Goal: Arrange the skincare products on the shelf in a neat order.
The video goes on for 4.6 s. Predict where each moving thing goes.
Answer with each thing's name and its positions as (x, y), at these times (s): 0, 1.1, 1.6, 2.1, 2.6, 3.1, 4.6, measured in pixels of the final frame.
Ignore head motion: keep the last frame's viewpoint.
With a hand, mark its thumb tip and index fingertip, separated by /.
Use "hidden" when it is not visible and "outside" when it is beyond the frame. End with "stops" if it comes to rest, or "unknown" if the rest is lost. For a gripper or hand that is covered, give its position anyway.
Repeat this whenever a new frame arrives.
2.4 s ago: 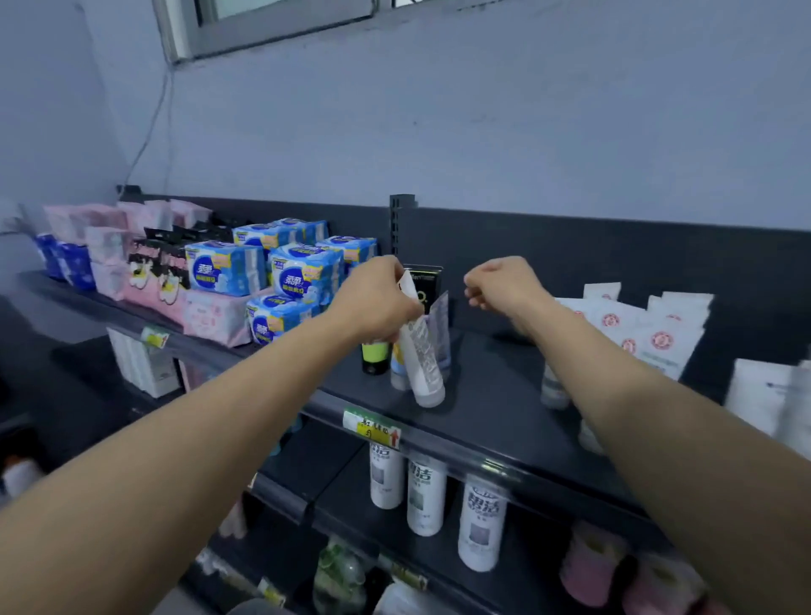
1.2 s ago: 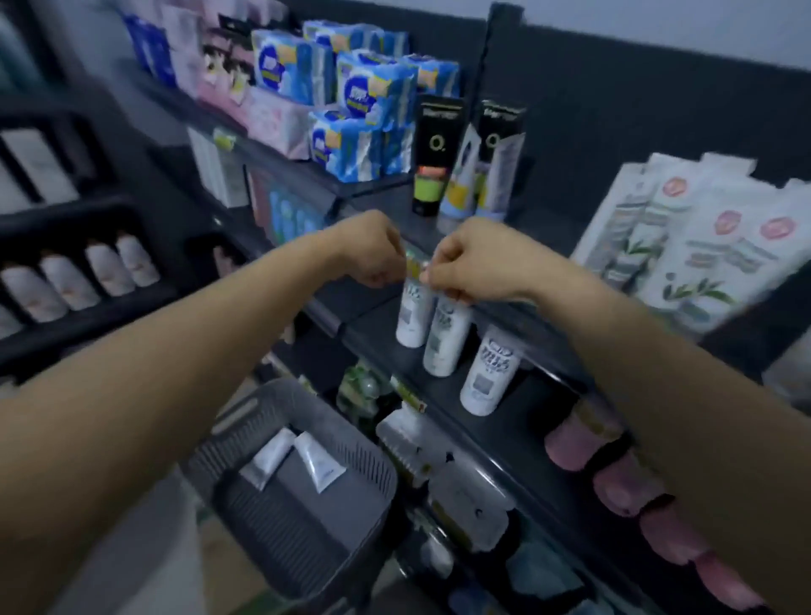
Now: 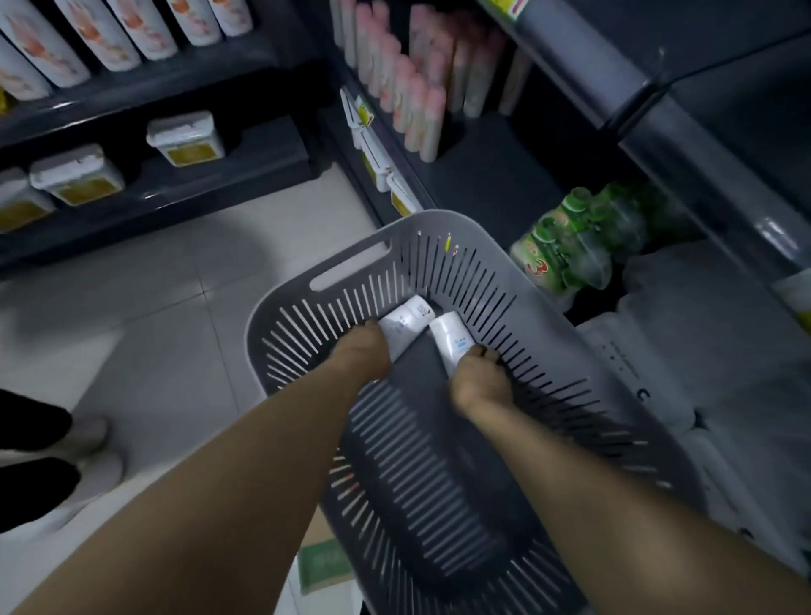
short white tube with blue logo: (402, 327) (431, 168) hidden hidden hidden hidden hidden
short white tube with blue logo: (454, 342) (532, 311) hidden hidden hidden hidden hidden
left hand: (384, 357)/(366, 330) (400, 181)/(383, 184) unknown
right hand: (456, 373)/(483, 348) (501, 337)/(550, 327) unknown

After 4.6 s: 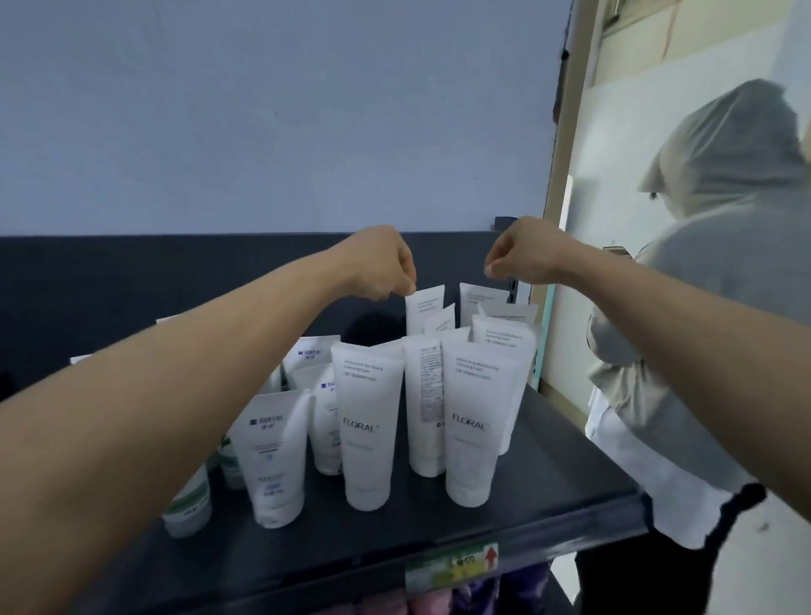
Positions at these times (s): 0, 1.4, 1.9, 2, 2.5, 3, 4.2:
tall white FLORAL tube: (424, 308) (423, 300) (434, 295) (451, 284) stops
tall white FLORAL tube: (482, 303) (479, 294) (492, 289) (486, 285) stops
left hand: (412, 286)/(414, 290) (398, 290)/(395, 287) (399, 283)/(394, 275) (415, 272)/(407, 269) (459, 320)/(445, 309) (447, 301)/(447, 300) (414, 303)/(416, 305)
right hand: (491, 266)/(486, 269) (468, 288)/(463, 281) (476, 281)/(477, 283) (475, 270)/(473, 271) (493, 288)/(504, 295) (505, 311)/(504, 302) (491, 290)/(485, 288)

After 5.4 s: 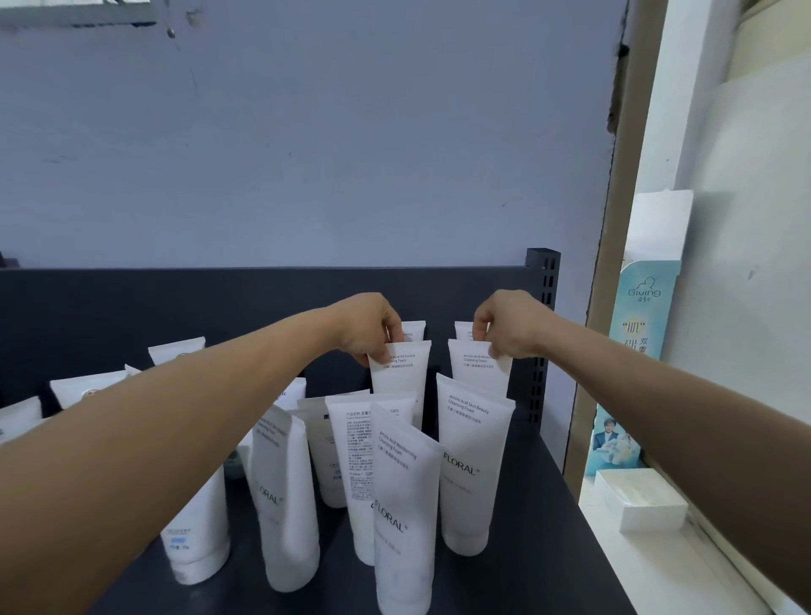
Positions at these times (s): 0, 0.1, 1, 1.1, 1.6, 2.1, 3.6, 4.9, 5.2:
tall white FLORAL tube: (480, 370) (481, 370) (465, 382) stops
tall white FLORAL tube: (356, 472) (356, 472) (356, 472) (356, 472) (359, 463) (383, 404) (380, 419) (364, 475) (364, 475)
tall white FLORAL tube: (470, 464) (470, 464) (470, 464) (470, 464) (481, 463) (497, 473) (488, 449) (480, 476) (480, 476)
left hand: (389, 360)/(399, 353) (389, 360)/(400, 353) (415, 333)/(402, 341) (421, 357)/(401, 364) (414, 376)/(373, 396) (407, 399)/(396, 402) (379, 386)/(391, 378) (346, 355)/(349, 359) (267, 401)/(296, 400)
right hand: (495, 347)/(478, 340) (498, 344)/(479, 338) (470, 315)/(469, 321) (449, 332)/(463, 343) (480, 377)/(476, 371) (474, 393)/(496, 397) (488, 381)/(490, 368) (368, 388)/(413, 405) (385, 448)/(409, 443)

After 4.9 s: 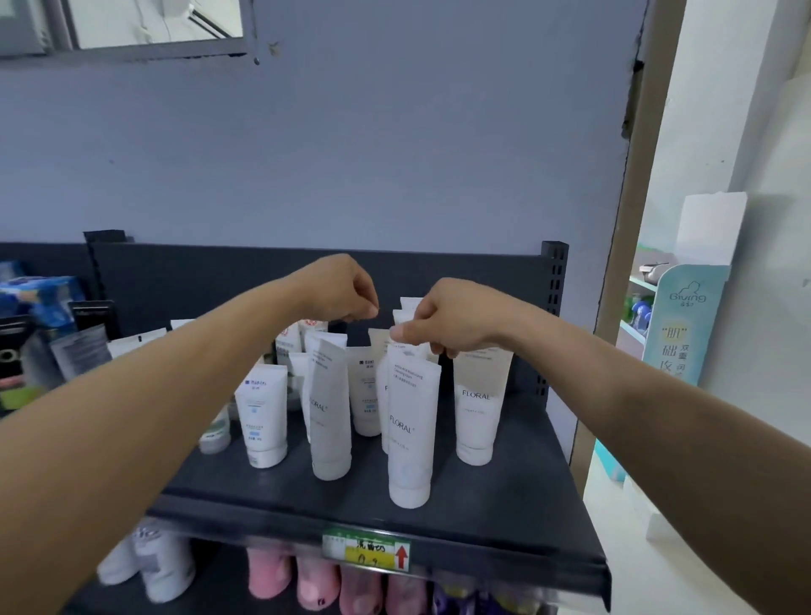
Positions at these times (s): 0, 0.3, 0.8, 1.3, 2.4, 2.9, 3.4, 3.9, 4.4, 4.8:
tall white FLORAL tube: (457, 326) (457, 326) (457, 326) (457, 326) (457, 326) (457, 326) (457, 326) (481, 326) (488, 328) (488, 328)
tall white FLORAL tube: (480, 403) (480, 403) (480, 403) (480, 403) (480, 403) (472, 356) (484, 357) (491, 361) stops
tall white FLORAL tube: (411, 429) (409, 425) (459, 437) (483, 447) stops
tall white FLORAL tube: (329, 408) (326, 410) (350, 426) (383, 436) stops
left hand: (376, 309)/(378, 314) (319, 336)/(339, 340) (363, 367)/(363, 362) (385, 388)/(380, 378) (380, 322)/(387, 304) (401, 352)/(402, 348) (404, 358)/(403, 354) (407, 309)/(407, 299) (398, 304)/(401, 298) (333, 310)/(338, 306)
right hand: (389, 327)/(422, 346) (399, 373)/(417, 373) (444, 367)/(462, 362) (472, 371)/(481, 357) (481, 321)/(492, 320) (491, 354)/(492, 341) (499, 355)/(499, 348) (505, 320)/(507, 305) (489, 302)/(488, 296) (372, 286)/(370, 284)

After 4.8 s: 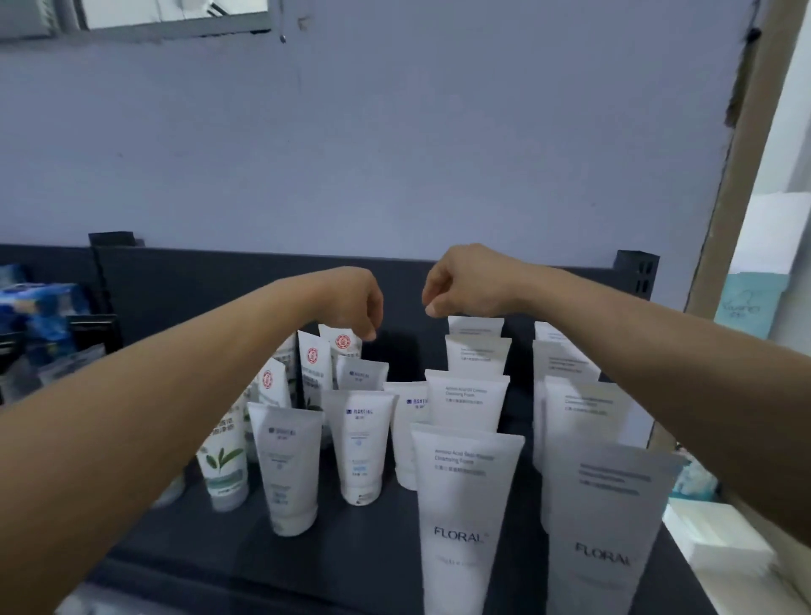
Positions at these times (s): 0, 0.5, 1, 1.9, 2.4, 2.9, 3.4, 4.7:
short white tube with blue logo: (289, 467) (289, 467) (289, 467) (289, 467) (290, 466) (319, 508) (330, 513) (334, 490)
short white tube with blue logo: (362, 378) (359, 380) (380, 371) (376, 353) stops
short white tube with blue logo: (361, 445) (361, 445) (361, 445) (361, 445) (356, 443) (382, 447) (366, 424) (357, 441)
short white tube with blue logo: (408, 431) (408, 431) (399, 427) (366, 389) stops
white tube with red seal and green leaf: (341, 349) (341, 349) (341, 349) (341, 349) (341, 349) (341, 349) (341, 349) (332, 366)
left hand: (375, 334)/(379, 328) (362, 363)/(367, 356) (385, 347)/(386, 336) (348, 328)/(340, 331) (290, 414)/(298, 409) (327, 439)/(327, 435) (287, 476)/(299, 465) (254, 309)/(256, 302)
right hand: (426, 308)/(422, 304) (389, 373)/(399, 371) (399, 375)/(407, 376) (380, 340)/(385, 346) (367, 403)/(370, 393) (372, 410)/(378, 399) (386, 398)/(381, 396) (335, 314)/(336, 309)

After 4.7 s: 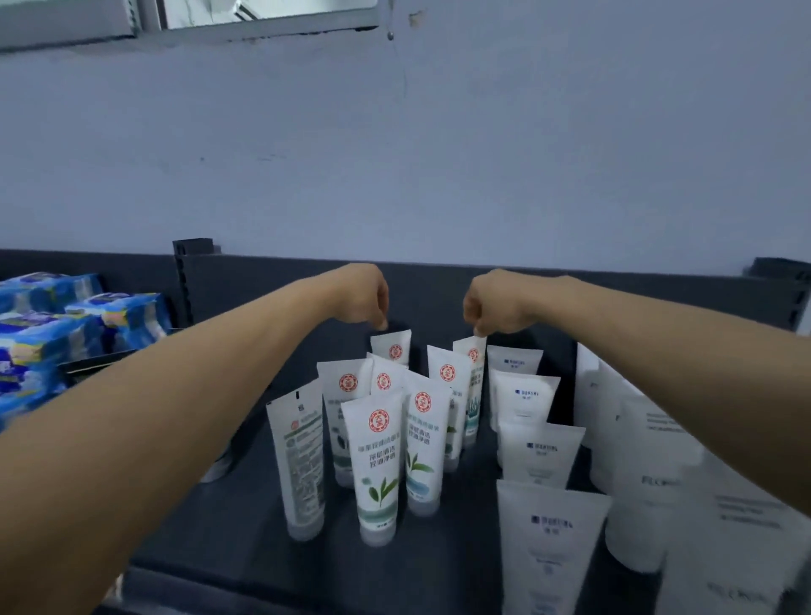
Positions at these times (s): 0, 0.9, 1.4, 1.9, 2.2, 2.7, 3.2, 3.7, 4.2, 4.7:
white tube with red seal and green leaf: (392, 350) (378, 346) (374, 345) (372, 333) stops
white tube with red seal and green leaf: (471, 384) (436, 350) (433, 346) (420, 336) (420, 336) (420, 336) (420, 336) (420, 336) (420, 336) hidden
white tube with red seal and green leaf: (384, 378) (384, 378) (384, 378) (382, 384) (388, 380) (361, 348) (367, 356) stops
white tube with red seal and green leaf: (450, 399) (450, 399) (450, 399) (445, 371) (445, 367) (438, 360) (436, 364) (430, 358) (423, 351) (423, 351)
white tube with red seal and green leaf: (426, 444) (426, 444) (426, 444) (426, 444) (426, 444) (426, 444) (426, 444) (424, 440) (435, 425) (436, 419)
left hand: (389, 323)/(383, 315) (372, 331)/(373, 330) (365, 320)/(372, 318) (383, 373)/(392, 371) (394, 366)/(392, 366) (367, 333)/(367, 335) (366, 347)/(370, 342) (367, 350)/(346, 351) (341, 368)/(346, 365) (334, 349)/(335, 354)
right hand: (475, 329)/(467, 322) (437, 340)/(451, 332) (442, 323)/(452, 319) (452, 369)/(459, 365) (457, 350)/(463, 354) (459, 332)/(458, 338) (448, 342)/(448, 340) (408, 367)/(425, 371) (442, 365)/(453, 369) (417, 342)/(418, 346)

